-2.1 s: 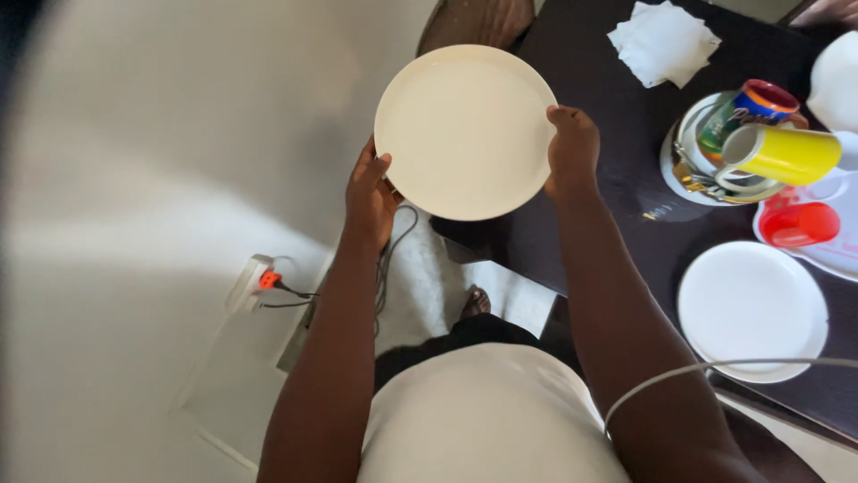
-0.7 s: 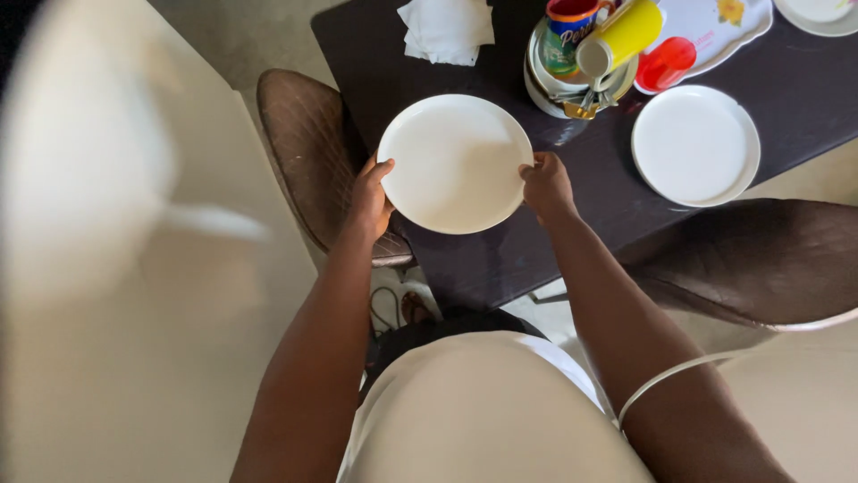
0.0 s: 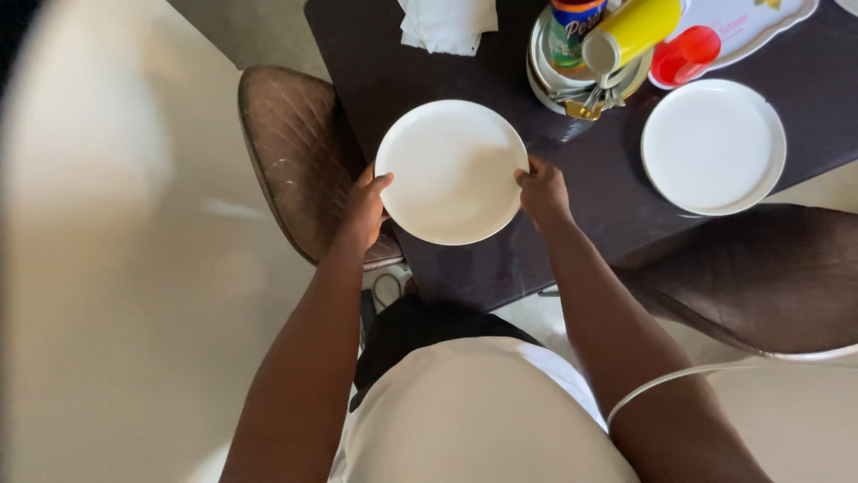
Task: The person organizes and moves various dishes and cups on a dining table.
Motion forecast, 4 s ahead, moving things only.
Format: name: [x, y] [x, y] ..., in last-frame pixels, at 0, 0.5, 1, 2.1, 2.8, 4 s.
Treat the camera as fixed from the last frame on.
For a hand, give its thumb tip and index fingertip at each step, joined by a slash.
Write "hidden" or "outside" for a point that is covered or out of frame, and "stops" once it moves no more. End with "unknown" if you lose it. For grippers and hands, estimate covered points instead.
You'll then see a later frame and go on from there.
round cream-white plate with raised rim: [452, 172] [445, 152] [437, 145] stops
left hand: [391, 173]/[383, 158] [382, 142]/[388, 132] [379, 129]/[385, 123] [376, 119]/[377, 104] [382, 123]/[380, 112] [382, 120]/[381, 109]
right hand: [515, 171]/[516, 159] [499, 171]/[504, 158] [483, 175]/[494, 161] [477, 167]/[493, 158] stops

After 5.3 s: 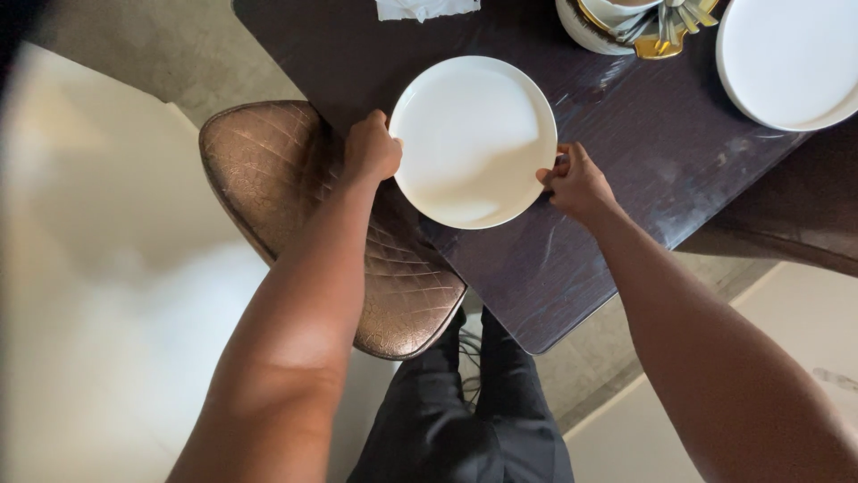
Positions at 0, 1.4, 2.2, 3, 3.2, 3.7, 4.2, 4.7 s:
round cream-white plate with raised rim: [473, 142] [468, 136] [459, 129] stops
left hand: [394, 140]/[382, 122] [385, 173]/[373, 90] [385, 171]/[373, 90] [385, 158]/[374, 88] [383, 170]/[375, 90] [383, 171]/[379, 86] [383, 174]/[380, 87] [385, 172]/[371, 80]
right hand: [538, 171]/[554, 153] [536, 180]/[555, 142] [509, 186]/[542, 131] [515, 177]/[542, 132] [516, 177]/[543, 133] [520, 177]/[546, 133] [520, 177]/[558, 132] [519, 178]/[559, 131]

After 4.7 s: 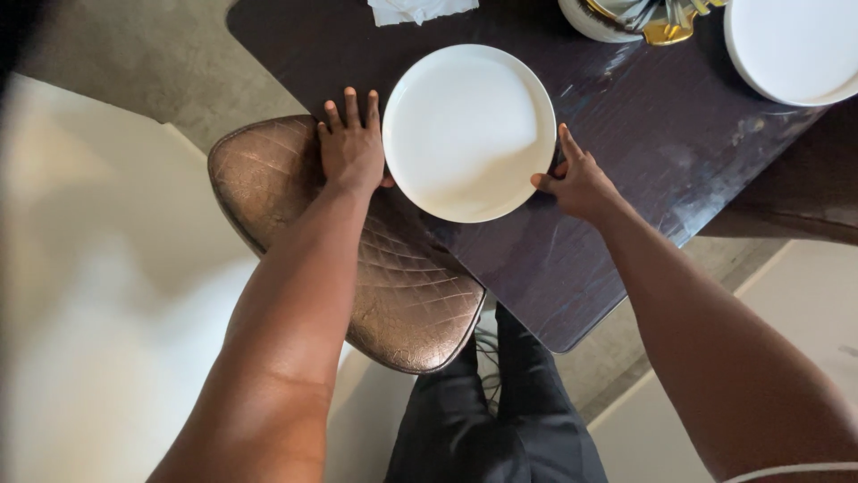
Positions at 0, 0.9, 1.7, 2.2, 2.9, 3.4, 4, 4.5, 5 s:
round cream-white plate with raised rim: [469, 133] [467, 133] [465, 134] [465, 133] [463, 131] [451, 128] stops
left hand: [391, 182]/[371, 90] [393, 183]/[374, 96] [393, 167]/[376, 172] [392, 165]/[373, 165] [398, 176]/[362, 131] [443, 172]/[416, 115] [547, 155]/[543, 84] [658, 172]/[665, 100] outside
right hand: [529, 178]/[566, 127] [532, 178]/[568, 130] [538, 165]/[546, 177] [538, 169]/[544, 171] [534, 190]/[554, 155] [549, 229]/[572, 185] [669, 216]/[699, 168] [819, 237]/[851, 180] outside

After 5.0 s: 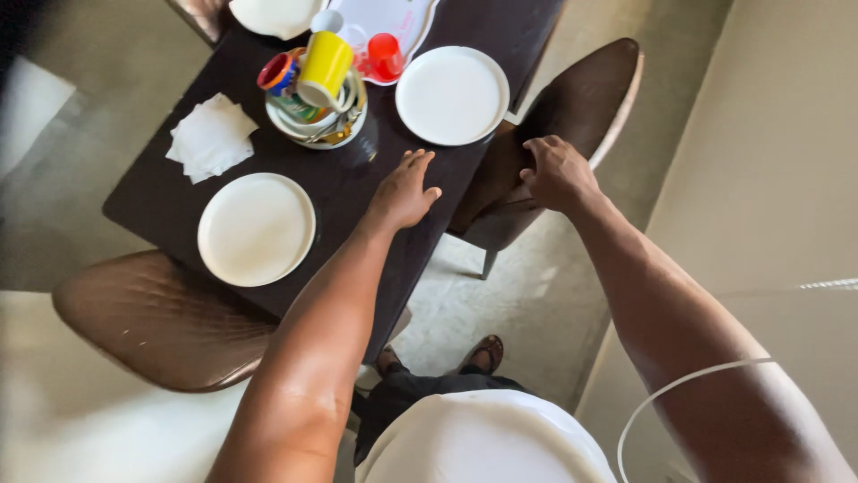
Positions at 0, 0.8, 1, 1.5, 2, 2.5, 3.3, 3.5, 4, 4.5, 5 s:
left hand: [437, 191]/[428, 151] [594, 190]/[576, 179] [589, 190]/[578, 173] [585, 174]/[572, 178] [651, 94]/[656, 56] [654, 66]/[649, 53] [657, 27]/[646, 18] outside outside outside outside
right hand: [524, 173]/[529, 142] [603, 179]/[589, 162] [606, 177]/[591, 156] [612, 158]/[601, 150] [677, 128]/[674, 124] [749, 122]/[744, 116] [787, 58]/[776, 55] [795, 26]/[789, 19] outside outside outside

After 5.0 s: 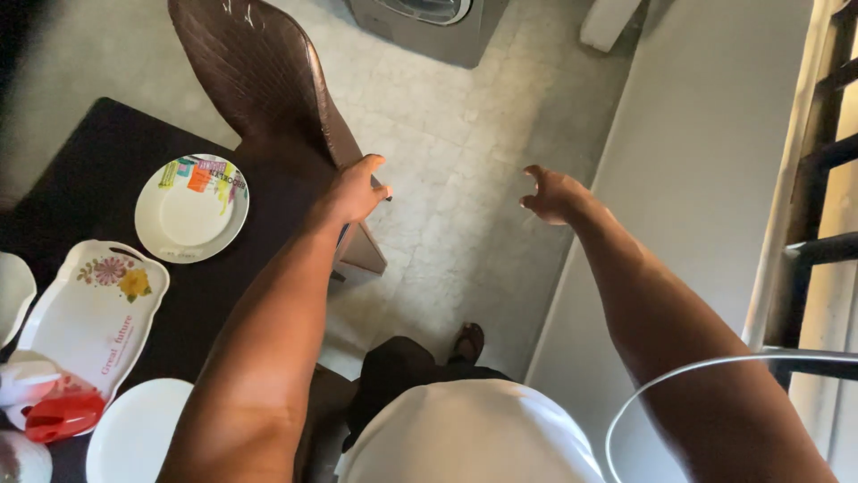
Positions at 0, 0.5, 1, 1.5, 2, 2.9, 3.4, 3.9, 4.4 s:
left hand: [388, 190]/[379, 158] [405, 139]/[400, 110] [371, 51]/[367, 27] [307, 32]/[311, 22] [292, 12]/[283, 7] outside outside outside outside
right hand: [523, 201]/[528, 167] [521, 157]/[528, 127] [483, 71]/[490, 43] [440, 37]/[443, 13] outside outside outside outside outside

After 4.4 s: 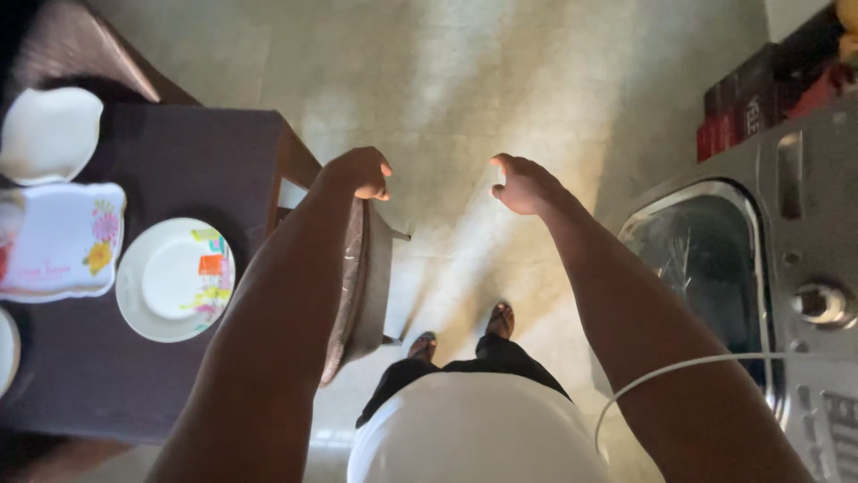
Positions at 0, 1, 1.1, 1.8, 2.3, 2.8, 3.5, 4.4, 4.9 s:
left hand: [384, 197]/[388, 172] [380, 164]/[372, 164] [364, 172]/[370, 167] [303, 120]/[298, 111] [270, 104]/[253, 101] [275, 49]/[250, 48] [216, 26]/[192, 28] [138, 67]/[118, 78] [110, 62]/[90, 79]
right hand: [493, 189]/[496, 160] [520, 113]/[513, 84] [507, 100]/[499, 73] [409, 55]/[398, 31] [352, 21]/[336, 6] outside outside outside outside

